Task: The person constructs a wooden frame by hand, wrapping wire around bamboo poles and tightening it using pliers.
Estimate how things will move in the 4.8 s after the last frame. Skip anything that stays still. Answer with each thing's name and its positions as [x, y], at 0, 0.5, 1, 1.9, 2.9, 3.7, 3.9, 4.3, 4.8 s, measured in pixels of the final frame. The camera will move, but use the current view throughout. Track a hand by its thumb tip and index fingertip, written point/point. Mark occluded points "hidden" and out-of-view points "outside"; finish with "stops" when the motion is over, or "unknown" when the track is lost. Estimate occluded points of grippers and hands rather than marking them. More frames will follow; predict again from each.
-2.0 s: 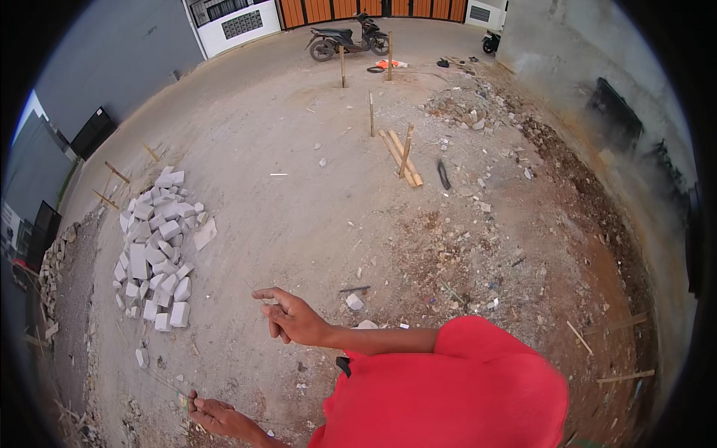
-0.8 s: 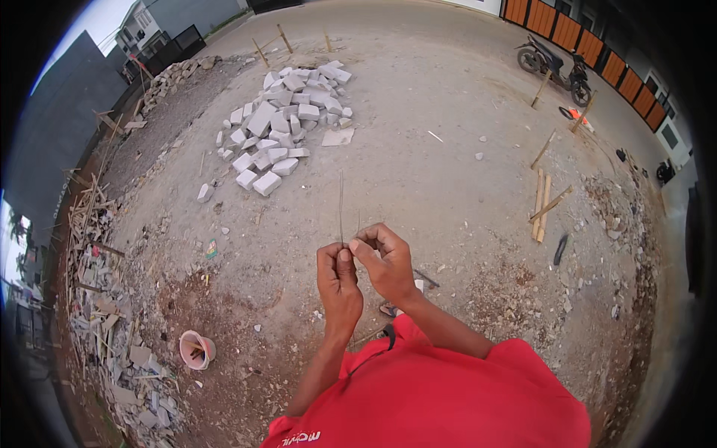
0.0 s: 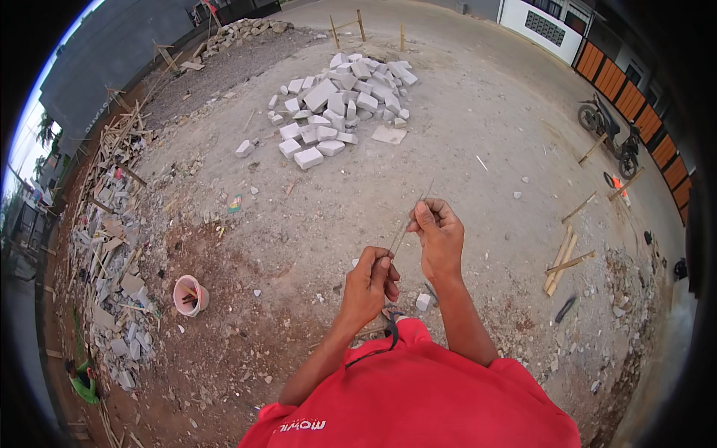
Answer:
thin tie wire strands: [401, 233] [395, 253] [380, 257] [360, 240] [247, 355] [188, 328] hidden hidden hidden
left hand: [386, 259]/[390, 259] [383, 280]/[387, 281] [367, 285]/[371, 286] [354, 262]/[363, 265] [208, 343]/[212, 339] [157, 342]/[159, 337] [150, 361]/[151, 355] [146, 323]/[151, 317] [154, 331]/[157, 326]
right hand: [421, 204]/[417, 205] [412, 213]/[410, 213] [395, 214]/[392, 216] [374, 190]/[374, 190] [287, 342]/[290, 335] [210, 298]/[223, 299] [173, 299]/[183, 295] [149, 303]/[155, 299] [145, 307]/[155, 312]

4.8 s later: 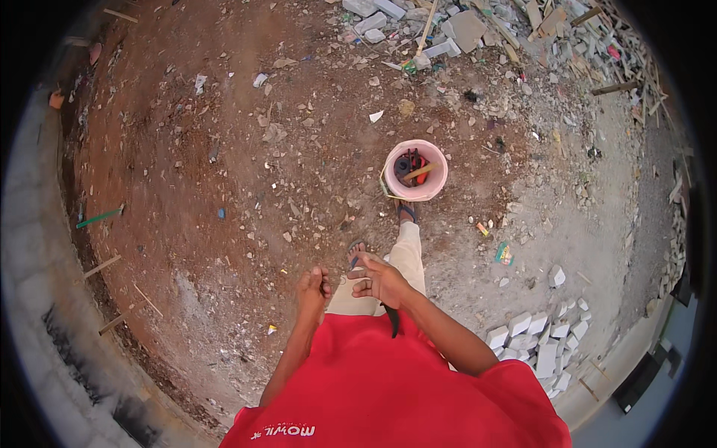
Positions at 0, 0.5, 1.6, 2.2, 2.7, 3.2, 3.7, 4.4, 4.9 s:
thin tie wire strands: hidden hidden hidden [305, 343] [293, 359] [284, 349] [298, 379] [311, 423] [309, 440]
pliers with black and orange handles: [413, 161] [411, 156] [431, 178] [322, 350] [305, 356] [315, 333] [311, 341] [297, 393] [291, 425]
left hand: [315, 267]/[326, 273] [334, 346]/[342, 346] [356, 328]/[367, 328] [318, 322]/[328, 311] [306, 349]/[311, 341] [303, 348]/[309, 336] [300, 368]/[302, 353] [315, 414]/[313, 406] [314, 441]/[311, 434]
right hand: [365, 258]/[357, 258] [409, 172]/[407, 167] [434, 189]/[443, 197] [353, 365]/[344, 351] [328, 360]/[310, 341] [311, 341]/[298, 323] [295, 346]/[298, 339] [307, 394]/[306, 389] [299, 426]/[297, 419]

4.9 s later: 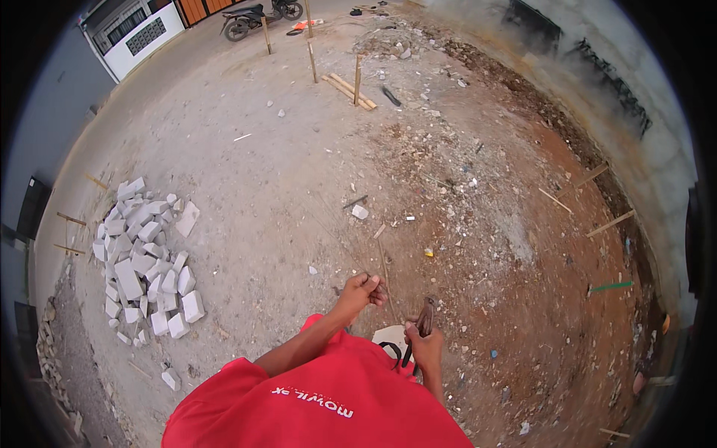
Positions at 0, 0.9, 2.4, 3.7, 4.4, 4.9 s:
thin tie wire strands: [383, 269] [409, 113] [419, 47] [420, 19] [385, 27] hidden
pliers with black and orange handles: [419, 330] [468, 159] [463, 61] [436, 22] [416, 21] [404, 26]
left hand: [376, 277]/[382, 283] [432, 128]/[437, 135] [424, 49]/[429, 52] [425, 19]/[423, 21] [391, 26]/[393, 29] [397, 29]/[401, 37]
right hand: [407, 325]/[409, 323] [462, 160]/[465, 166] [463, 62]/[464, 64] [435, 23]/[437, 24] [417, 21]/[419, 23] [408, 27]/[411, 27]

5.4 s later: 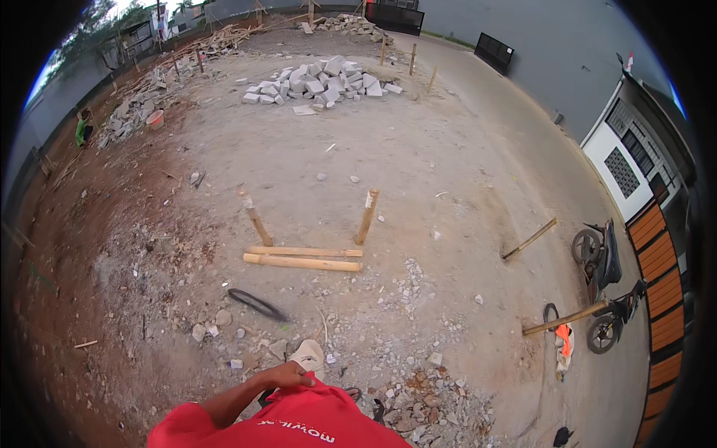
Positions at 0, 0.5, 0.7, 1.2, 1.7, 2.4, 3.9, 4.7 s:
thin tie wire strands: hidden hidden hidden [290, 284] [269, 259] [271, 280] [310, 179] [315, 193]
pliers with black and orange handles: [379, 414] [382, 386] [382, 366] [388, 311] [384, 294] hidden hidden [356, 289]
wide split bamboo slat: [303, 263] [303, 263] [303, 263] [303, 263] [303, 263] [299, 262] [299, 174] [306, 209]
left hand: [314, 381]/[306, 385] [294, 331]/[287, 342] [287, 321]/[279, 330] [294, 304]/[294, 305] [280, 274]/[280, 277] [262, 268]/[262, 274] [304, 190]/[301, 190] [305, 203]/[301, 205]
right hand: [381, 413]/[387, 420] [372, 385]/[382, 392] [371, 358]/[377, 364] [368, 284]/[378, 289] [377, 287]/[383, 286] [347, 278]/[342, 265] [350, 167]/[345, 163] [354, 204]/[351, 203]

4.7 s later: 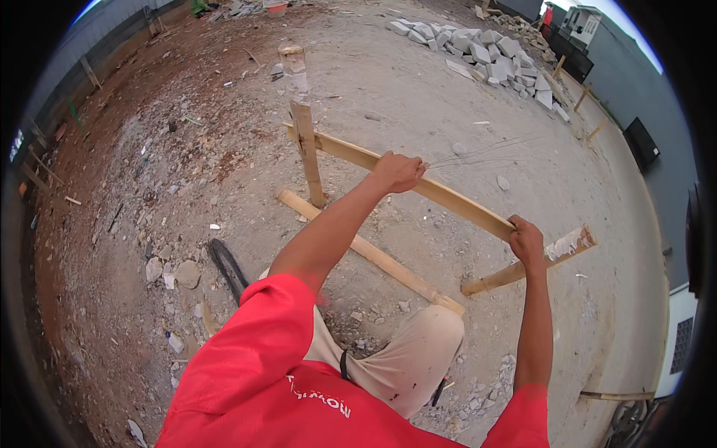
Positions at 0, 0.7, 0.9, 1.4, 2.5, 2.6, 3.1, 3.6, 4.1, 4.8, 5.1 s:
thin tie wire strands: [454, 160] [436, 162] [436, 158] [438, 162] [438, 157] [438, 158] [438, 161] [429, 158] [425, 157] [433, 155] [436, 171]
wide split bamboo slat: [417, 183] [434, 201] [436, 201] [448, 213] [443, 208] [444, 209] [444, 207] [414, 178] [407, 164] [413, 190] [423, 198]
left hand: [423, 168]/[412, 169] [412, 172]/[401, 172] [412, 169]/[401, 168] [410, 173]/[397, 172] [411, 170]/[400, 170] [412, 170]/[401, 171] [412, 169]/[401, 169] [408, 164]/[394, 164] [407, 157]/[391, 158] [413, 166]/[400, 166] [414, 175]/[403, 175]
right hand: [515, 230]/[508, 222] [500, 236]/[499, 233] [493, 250]/[502, 239] [536, 257]/[528, 255] [538, 262]/[530, 258] [539, 263]/[530, 258] [538, 269]/[530, 261] [498, 305]/[491, 297] [470, 314]/[463, 308] [495, 303]/[490, 296] [496, 301]/[491, 294]

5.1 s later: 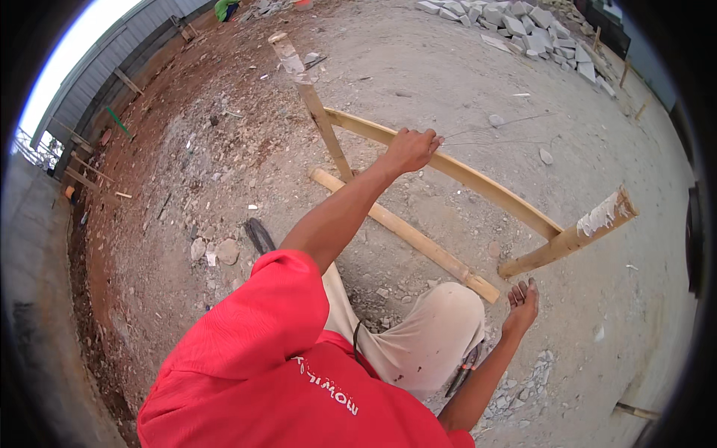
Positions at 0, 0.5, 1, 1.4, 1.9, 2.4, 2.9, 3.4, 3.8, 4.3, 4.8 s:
thin tie wire strands: [465, 137] [480, 138] [487, 135] [489, 145] [477, 149] [477, 145] [481, 144] [467, 137] [461, 130] stops
wide split bamboo slat: [454, 167] [431, 144] [414, 136] [428, 152] [426, 156] [424, 153] [442, 160] [465, 172] [468, 172] [479, 179] [485, 180]
left hand: [441, 142]/[430, 142] [462, 145]/[451, 145] [468, 148]/[455, 150] [458, 154]/[448, 152] [445, 155]/[436, 151] [448, 154]/[435, 150] [449, 149]/[438, 150] [441, 142]/[429, 147] [437, 140]/[425, 141] stops
right hand: [534, 286]/[532, 278] [534, 208]/[542, 196] [472, 179]/[482, 152] [461, 176]/[475, 174] [455, 182]/[465, 175] [453, 182]/[466, 176] [455, 179]/[468, 172] [506, 243]/[519, 232] [590, 264]/[582, 255] [586, 244]/[573, 234] [584, 236]/[569, 228]

